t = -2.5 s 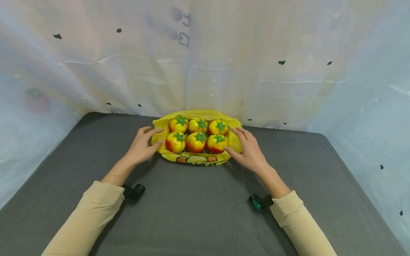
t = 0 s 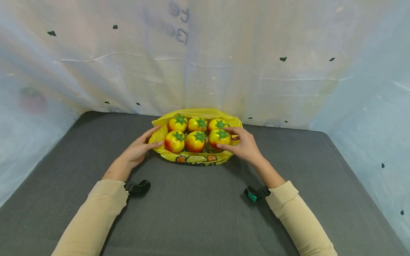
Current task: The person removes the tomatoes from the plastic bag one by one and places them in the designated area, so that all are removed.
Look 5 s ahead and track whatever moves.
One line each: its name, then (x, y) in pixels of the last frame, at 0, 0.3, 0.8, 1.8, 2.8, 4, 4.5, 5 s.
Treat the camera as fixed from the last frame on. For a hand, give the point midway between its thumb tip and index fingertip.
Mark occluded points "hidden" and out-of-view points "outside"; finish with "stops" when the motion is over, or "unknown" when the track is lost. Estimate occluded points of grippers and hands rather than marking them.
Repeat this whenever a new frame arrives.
yellow-red tomato: (219, 139) (224, 137) (236, 130) (253, 126) stops
right hand: (218, 138) (223, 135) (235, 129) (253, 124) (254, 127) (247, 121) (233, 120) (221, 122)

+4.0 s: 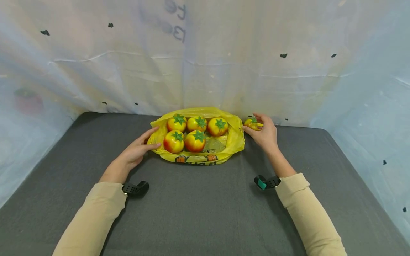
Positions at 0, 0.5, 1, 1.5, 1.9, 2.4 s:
right hand: (247, 120) (233, 119) (221, 121) (217, 122) stops

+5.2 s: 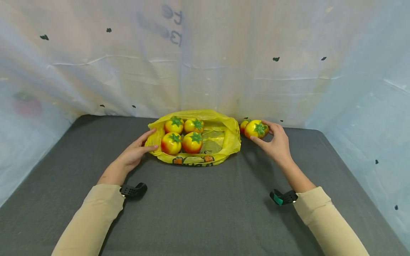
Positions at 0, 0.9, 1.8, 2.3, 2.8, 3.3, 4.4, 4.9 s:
yellow-red tomato: (256, 130) (270, 134) (273, 133) (272, 130) stops
right hand: (255, 130) (269, 133) (273, 131) (273, 128) (275, 126) (274, 124) (255, 123) (245, 124)

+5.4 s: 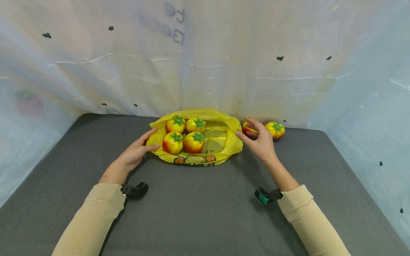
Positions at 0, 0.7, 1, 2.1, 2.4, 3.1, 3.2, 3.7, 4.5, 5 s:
yellow-red tomato: (193, 142) (193, 142) (193, 142) (193, 142) (194, 143) (193, 143) (193, 143) (196, 143) (208, 142) (215, 142)
right hand: (239, 126) (227, 132) (220, 133) (198, 137) (195, 138) (191, 141) (191, 141) (194, 142) (206, 140) (213, 140)

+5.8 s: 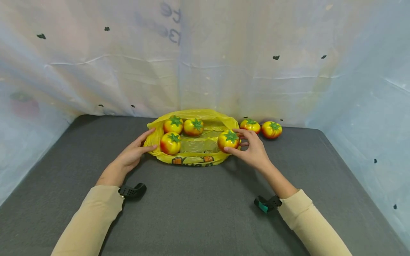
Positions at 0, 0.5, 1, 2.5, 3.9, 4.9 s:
yellow-red tomato: (228, 141) (238, 140) (248, 140) (275, 145) (291, 139) (293, 132)
right hand: (227, 139) (237, 138) (247, 138) (275, 141) (294, 136) (296, 129)

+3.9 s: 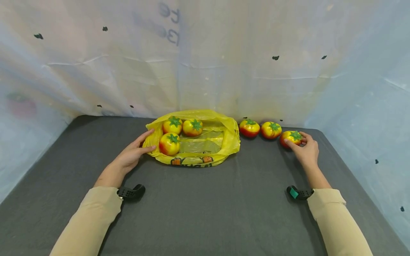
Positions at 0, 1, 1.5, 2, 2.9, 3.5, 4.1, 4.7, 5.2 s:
right hand: (293, 136) (295, 129) (298, 124) (289, 120) (264, 123) (244, 122) (224, 122) (209, 123) (198, 124)

